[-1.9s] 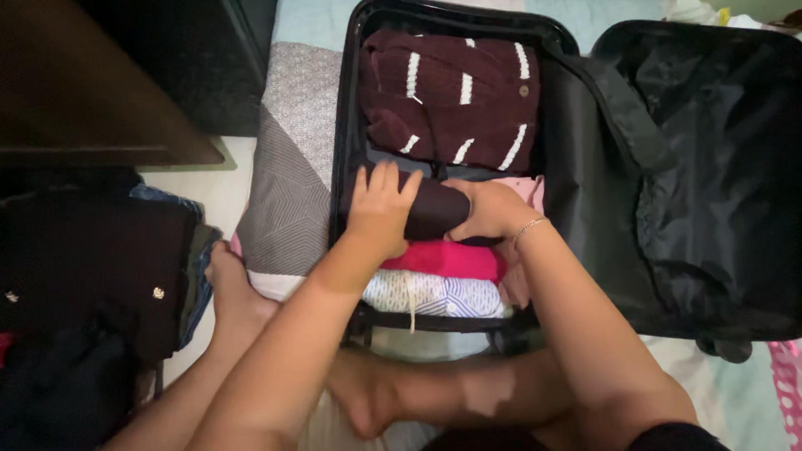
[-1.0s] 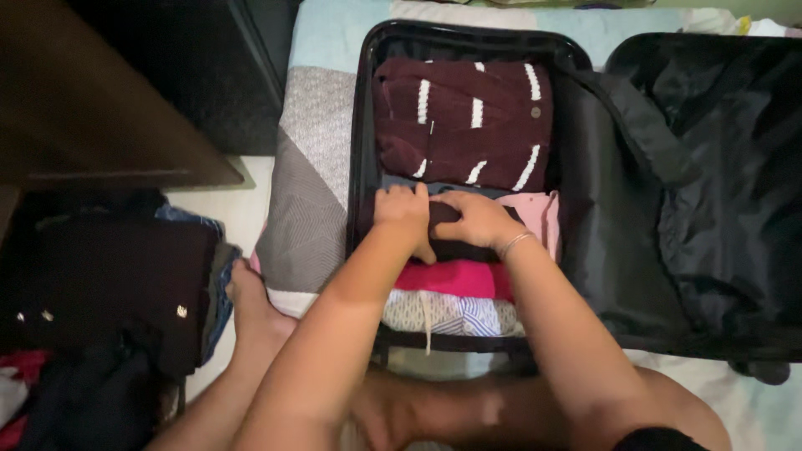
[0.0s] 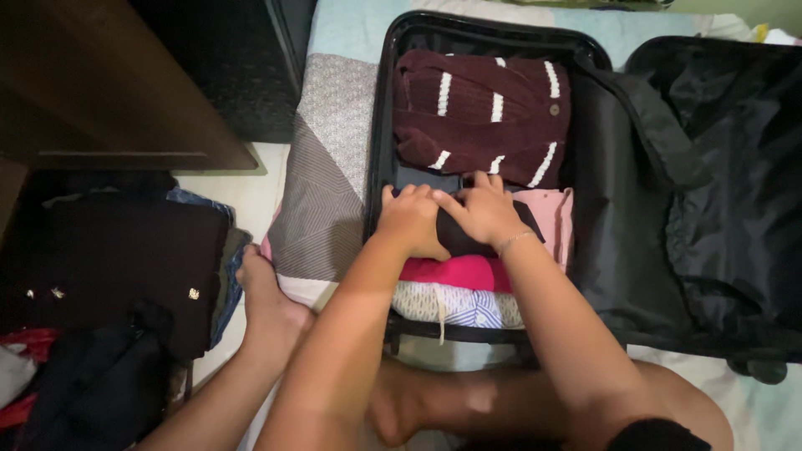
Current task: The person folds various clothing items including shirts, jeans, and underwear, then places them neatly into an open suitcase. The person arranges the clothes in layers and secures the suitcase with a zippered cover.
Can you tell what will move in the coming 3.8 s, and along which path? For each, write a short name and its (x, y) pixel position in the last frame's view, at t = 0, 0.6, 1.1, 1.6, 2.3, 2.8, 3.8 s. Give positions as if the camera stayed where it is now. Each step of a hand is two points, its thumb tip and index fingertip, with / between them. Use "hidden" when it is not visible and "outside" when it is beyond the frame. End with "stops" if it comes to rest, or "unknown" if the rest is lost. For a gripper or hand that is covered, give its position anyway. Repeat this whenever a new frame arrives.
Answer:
black rolled garment: (456, 227) (460, 231) (458, 231) (456, 235) (472, 212) stops
maroon shirt with gold buttons: (128, 263) (128, 263) (128, 263) (128, 263) (128, 263) (128, 263) (112, 271)
left hand: (441, 260)/(437, 204) (442, 264)/(435, 210) (450, 272)/(443, 205) (429, 298)/(439, 203) (388, 261)/(393, 222) (164, 372)/(136, 372) (121, 312)/(140, 309)
right hand: (441, 202)/(459, 206) (451, 213)/(462, 204) (453, 233)/(463, 213) (436, 298)/(479, 219) (386, 270)/(406, 212) (182, 327)/(198, 278) (152, 328)/(161, 301)

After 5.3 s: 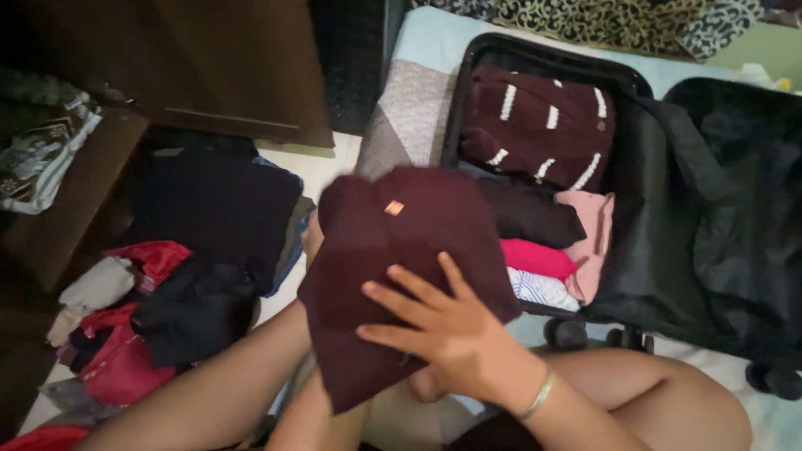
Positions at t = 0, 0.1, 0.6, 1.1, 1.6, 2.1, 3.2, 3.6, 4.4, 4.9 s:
maroon shirt with gold buttons: (403, 269) (423, 247) (494, 227) (483, 216) (487, 216) (475, 224) (476, 222) (479, 219) (505, 206) (512, 177)
left hand: (364, 219)/(396, 211) (378, 211)/(406, 205) (439, 187)/(437, 178) (460, 268)/(454, 256) (487, 281)/(487, 246) (483, 279)/(464, 255) (461, 244)/(478, 206) (473, 255)/(469, 196) (471, 230)/(513, 162) (489, 166)/(523, 137)
right hand: (425, 356)/(363, 329) (464, 332)/(401, 306) (510, 314)/(470, 276) (500, 288)/(499, 262) (497, 287)/(493, 249) (486, 280)/(481, 232) (486, 269)/(478, 206) (482, 256)/(480, 194) (535, 240)/(534, 177) (535, 195)/(539, 147)

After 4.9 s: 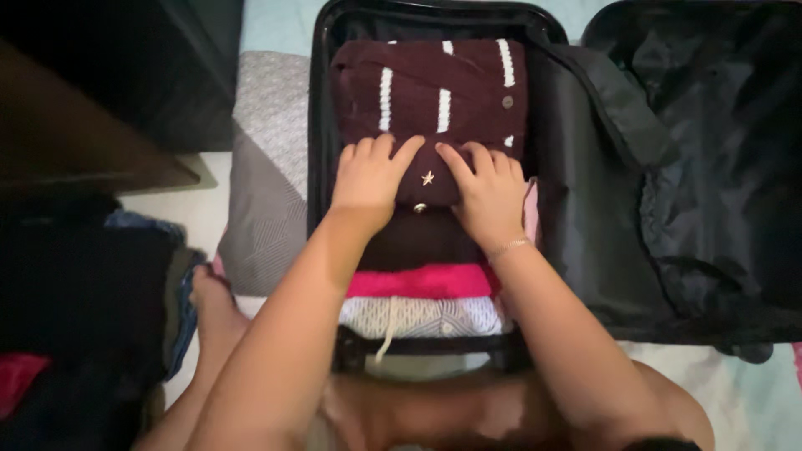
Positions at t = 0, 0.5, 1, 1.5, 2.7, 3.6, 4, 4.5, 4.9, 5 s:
maroon shirt with gold buttons: (427, 175) (417, 188) (424, 183) (412, 184) (421, 195) (415, 181) (408, 163) stops
maroon cardigan with white stripes: (430, 98) (430, 98) (430, 98) (431, 76) (421, 87) stops
left hand: (392, 177)/(422, 135) (413, 194)/(399, 170) (417, 191)/(416, 145) (419, 210)/(412, 164) (402, 205)/(402, 171) (416, 225)/(405, 180) (416, 234)/(404, 191) (374, 276)/(366, 230) (114, 376)/(62, 356) (155, 383)/(102, 361)
right hand: (453, 199)/(440, 147) (450, 219)/(434, 180) (437, 151)/(437, 122) (402, 107)/(390, 55) (437, 197)/(443, 171) (423, 219)/(429, 178) (423, 239)/(432, 199) (383, 242)/(396, 198) (155, 359)/(110, 337) (143, 360)/(94, 352)

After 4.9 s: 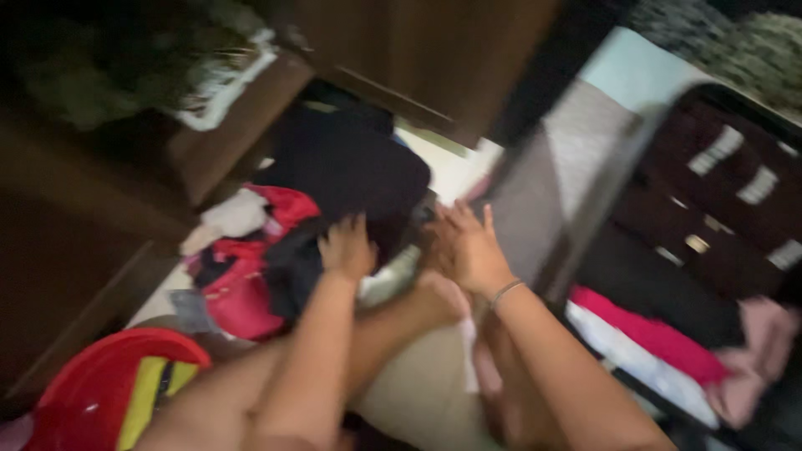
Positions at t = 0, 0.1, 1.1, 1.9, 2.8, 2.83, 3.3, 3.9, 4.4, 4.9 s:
dark plum collared shirt: (351, 169) (351, 169) (362, 186) (589, 334) (665, 325) (664, 325) (671, 331) (654, 316) (666, 312) (661, 301)
left hand: (377, 245)/(361, 210) (382, 267)/(362, 229) (395, 245)/(401, 232) (666, 290)/(701, 262) (582, 385)/(619, 374) (586, 388)/(622, 375) (608, 381)/(630, 364) (610, 341)/(606, 315) (645, 346)/(630, 340) (652, 366)/(660, 332)
right hand: (439, 253)/(427, 221) (416, 248)/(394, 222) (429, 256)/(417, 232) (744, 349)/(753, 302) (684, 448)/(684, 413) (684, 446)/(684, 414) outside/(703, 412) (683, 396)/(672, 376) (662, 400)/(694, 357) (677, 341)/(665, 325)

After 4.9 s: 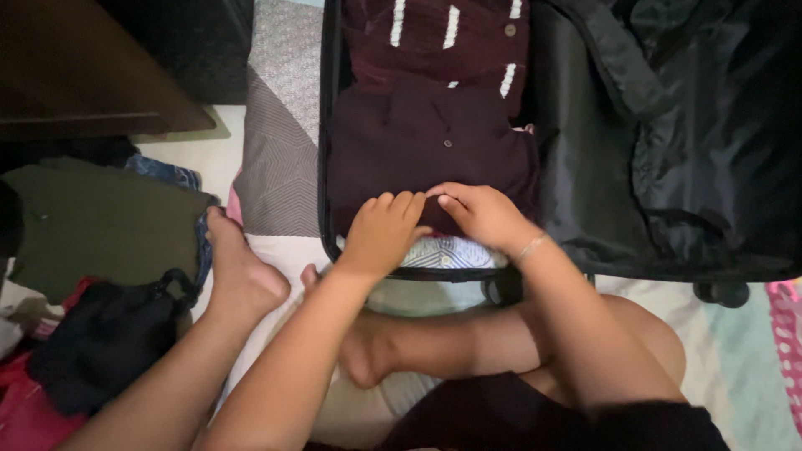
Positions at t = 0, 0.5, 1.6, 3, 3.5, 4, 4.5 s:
dark plum collared shirt: (432, 163) (431, 173) (432, 212) (438, 72) (422, 62) (423, 63) (435, 78)
left hand: (432, 235)/(423, 200) (431, 215)/(413, 197) (433, 233)/(415, 198) (416, 67)/(401, 53) (391, 68)/(393, 38) (384, 64)/(380, 38) (419, 86)/(424, 62)
right hand: (434, 201)/(422, 191) (441, 228)/(437, 184) (447, 248)/(447, 183) (457, 97)/(456, 78) (447, 88)/(434, 35) (452, 80)/(444, 45) (452, 87)/(458, 94)

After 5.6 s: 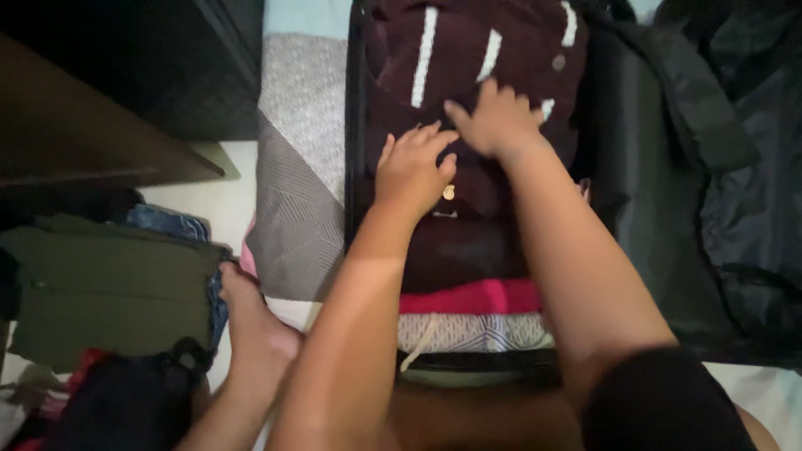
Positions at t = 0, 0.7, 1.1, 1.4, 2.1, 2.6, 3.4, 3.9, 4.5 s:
dark plum collared shirt: (466, 145) (473, 111) stops
olive green shirt: (115, 294) (115, 294) (115, 294) (115, 294) (82, 292) (127, 314) outside (512, 220) (467, 237)
maroon cardigan with white stripes: (474, 60) (480, 40) stops
left hand: (454, 159)/(455, 133) (447, 156)/(440, 118) (313, 265)/(325, 231) (185, 358)/(173, 354) (195, 369)/(183, 352) (193, 356)/(108, 336) (300, 423)/(261, 342) (442, 342)/(477, 329) (443, 334)/(445, 311)
right hand: (448, 108)/(491, 84) (466, 147)/(484, 106) (424, 219)/(441, 169) (247, 314)/(215, 287) (193, 313)/(173, 313) (213, 363)/(195, 346) (424, 410)/(401, 347) (598, 343)/(587, 313) (500, 386)/(483, 341)

